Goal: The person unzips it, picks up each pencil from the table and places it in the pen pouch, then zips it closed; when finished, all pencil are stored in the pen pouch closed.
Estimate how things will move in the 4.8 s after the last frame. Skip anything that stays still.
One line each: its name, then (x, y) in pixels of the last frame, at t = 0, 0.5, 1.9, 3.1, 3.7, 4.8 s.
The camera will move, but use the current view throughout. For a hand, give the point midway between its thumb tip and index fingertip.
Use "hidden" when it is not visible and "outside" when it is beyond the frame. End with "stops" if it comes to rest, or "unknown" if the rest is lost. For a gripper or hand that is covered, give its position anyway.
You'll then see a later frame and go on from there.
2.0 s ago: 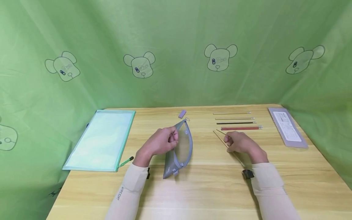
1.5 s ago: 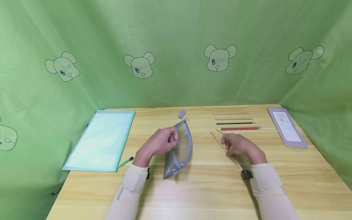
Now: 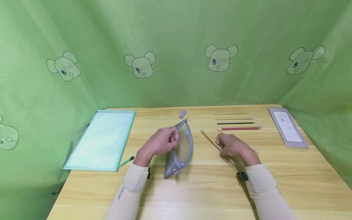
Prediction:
yellow pencil: (218, 147) (212, 140) (189, 146) (183, 147) (183, 148) (183, 151)
yellow pencil: (224, 133) (224, 133) (224, 133) (224, 133) (224, 133) (238, 142)
right hand: (227, 150) (224, 143) (202, 144) (198, 150) (204, 143) (251, 145)

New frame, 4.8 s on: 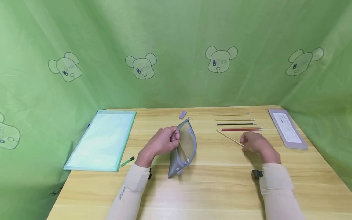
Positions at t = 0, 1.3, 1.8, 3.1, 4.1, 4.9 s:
yellow pencil: (238, 142) (229, 140) (229, 141) (221, 140) (213, 142) (207, 144)
right hand: (251, 146) (244, 147) (243, 147) (234, 147) (227, 148) (226, 151)

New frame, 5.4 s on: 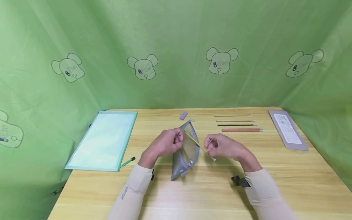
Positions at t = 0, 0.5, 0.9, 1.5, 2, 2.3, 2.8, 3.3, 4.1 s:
yellow pencil: (199, 145) (189, 146) (187, 146) (186, 146) (184, 150) stops
red pencil: (242, 130) (242, 130) (242, 130) (242, 130) (242, 130) (242, 130) (241, 132) (241, 142) (237, 149)
right hand: (216, 152) (203, 150) (204, 144) (205, 147) (235, 130) (245, 132) (246, 134) (251, 140) (245, 145)

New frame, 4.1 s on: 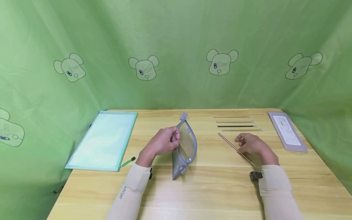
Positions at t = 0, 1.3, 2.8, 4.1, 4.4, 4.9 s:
red pencil: (237, 149) (234, 150) (217, 137) (187, 153) (185, 151) (178, 145)
right hand: (245, 146) (243, 149) (225, 138) (205, 136) (212, 134) (233, 130)

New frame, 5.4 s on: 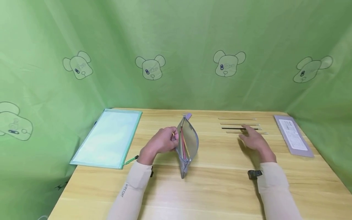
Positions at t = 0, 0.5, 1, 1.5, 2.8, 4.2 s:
gray mesh pen pouch: (187, 147) (187, 147) (184, 151) (183, 151) (183, 152) (189, 155)
yellow pencil: (244, 133) (247, 136) (247, 146) (242, 149) (237, 154) (203, 153)
left hand: (185, 142) (186, 141) (187, 142) (188, 143) (188, 143) (194, 146)
right hand: (248, 129) (254, 136) (252, 143) (248, 144) (241, 149) (211, 150)

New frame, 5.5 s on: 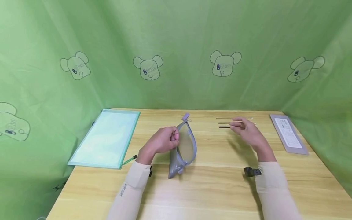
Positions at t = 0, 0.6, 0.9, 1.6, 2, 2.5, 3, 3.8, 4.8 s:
black pencil: (229, 127) (229, 127) (238, 126) (240, 137) (236, 141) (236, 141) (229, 142) (221, 141) (203, 147)
right hand: (238, 123) (246, 130) (246, 128) (249, 137) (250, 135) (247, 140) (236, 143) (229, 141) (214, 148)

